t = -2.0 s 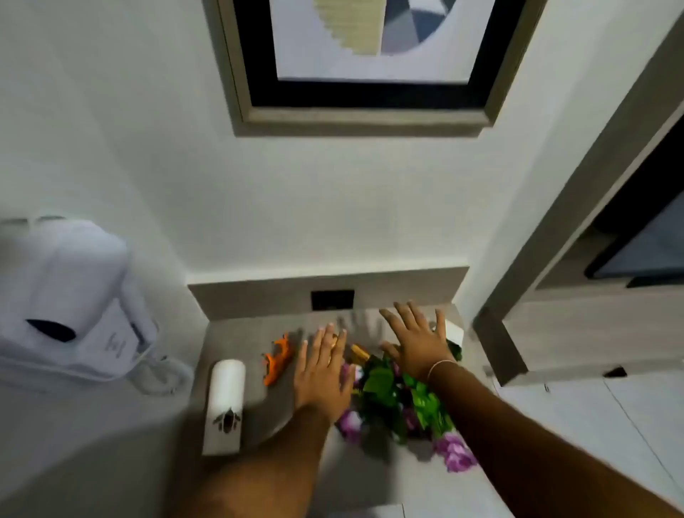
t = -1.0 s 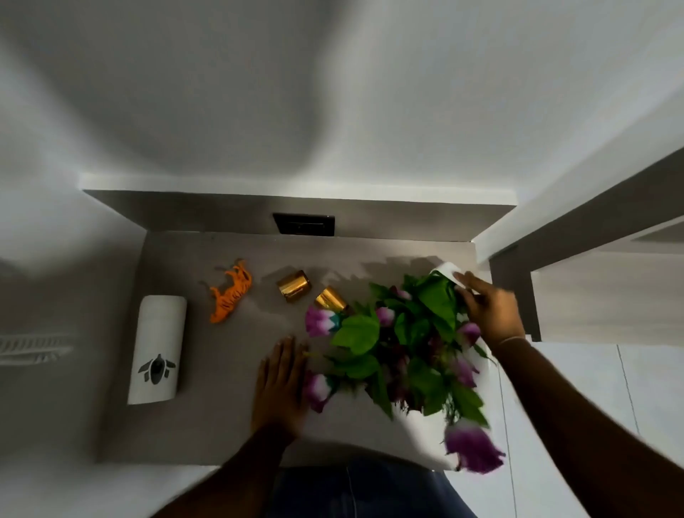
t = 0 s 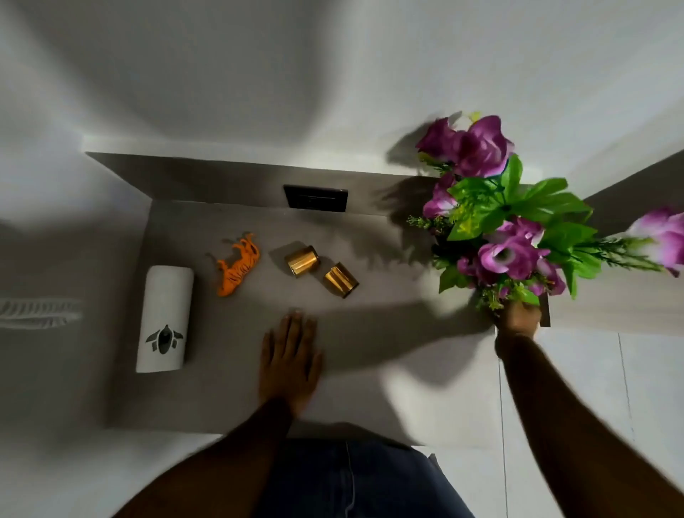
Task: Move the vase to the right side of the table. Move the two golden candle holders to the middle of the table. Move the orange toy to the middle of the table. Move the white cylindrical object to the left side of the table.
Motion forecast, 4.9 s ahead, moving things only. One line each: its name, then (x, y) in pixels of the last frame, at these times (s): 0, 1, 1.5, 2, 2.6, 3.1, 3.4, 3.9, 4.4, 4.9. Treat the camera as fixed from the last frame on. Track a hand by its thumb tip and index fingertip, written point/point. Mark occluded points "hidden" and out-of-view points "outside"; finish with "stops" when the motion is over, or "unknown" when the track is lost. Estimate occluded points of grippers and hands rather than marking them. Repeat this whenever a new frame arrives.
vase of purple flowers: (504, 226) (478, 229) stops
golden candle holder: (341, 280) (351, 274) stops
orange toy tiger: (238, 266) (238, 266) (238, 266) (238, 266) (235, 241) (232, 237) (228, 242) stops
white cylindrical air freshener: (165, 318) (165, 318) (165, 318) (165, 318) (165, 318) (165, 318) (161, 322) (122, 273) (152, 226) (151, 227)
left hand: (318, 352)/(307, 316) (320, 335)/(312, 302) (318, 335)/(309, 301) (275, 341)/(247, 311) (269, 342)/(238, 311) (261, 342)/(238, 311) (263, 345)/(244, 327) (239, 340)/(216, 311) (219, 330)/(187, 300) (212, 330)/(188, 300)
right hand: (502, 301)/(499, 300) (332, 290)/(349, 252) (299, 270)/(302, 246) (257, 287)/(241, 258) (221, 255)/(251, 256) (224, 260)/(240, 238) (189, 308)/(138, 285) (143, 295)/(129, 251) (142, 257)/(166, 212) (147, 266)/(177, 223)

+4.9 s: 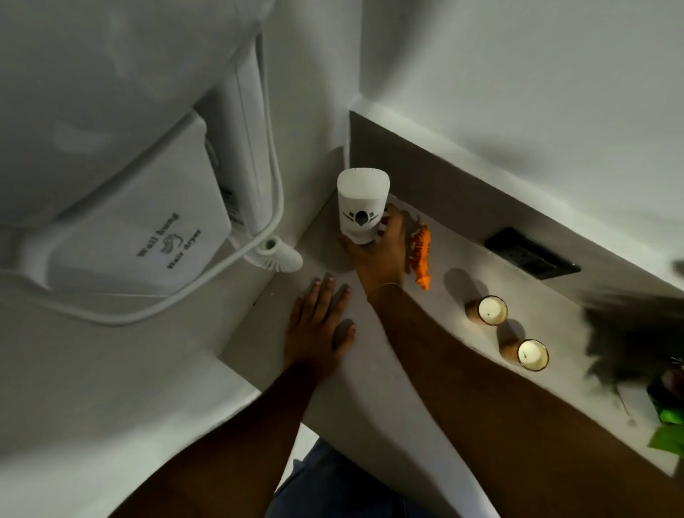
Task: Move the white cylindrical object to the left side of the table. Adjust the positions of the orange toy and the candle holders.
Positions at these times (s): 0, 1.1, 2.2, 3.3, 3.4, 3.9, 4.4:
golden candle holder: (488, 311) (488, 311) (488, 311) (473, 284) (468, 267) (474, 249) (471, 247)
orange toy tiger: (422, 255) hidden (393, 228) (388, 227) stops
white cylindrical air freshener: (362, 205) (350, 167) stops
left hand: (349, 325)/(343, 285) (339, 304)/(337, 268) (338, 301)/(336, 268) (398, 327)/(402, 288) stops
right hand: (338, 239)/(380, 210) (386, 233)/(394, 234) (389, 224)/(395, 232) (454, 282)/(475, 278) (451, 268)/(471, 262) (450, 262)/(471, 258) (511, 336)/(540, 343)

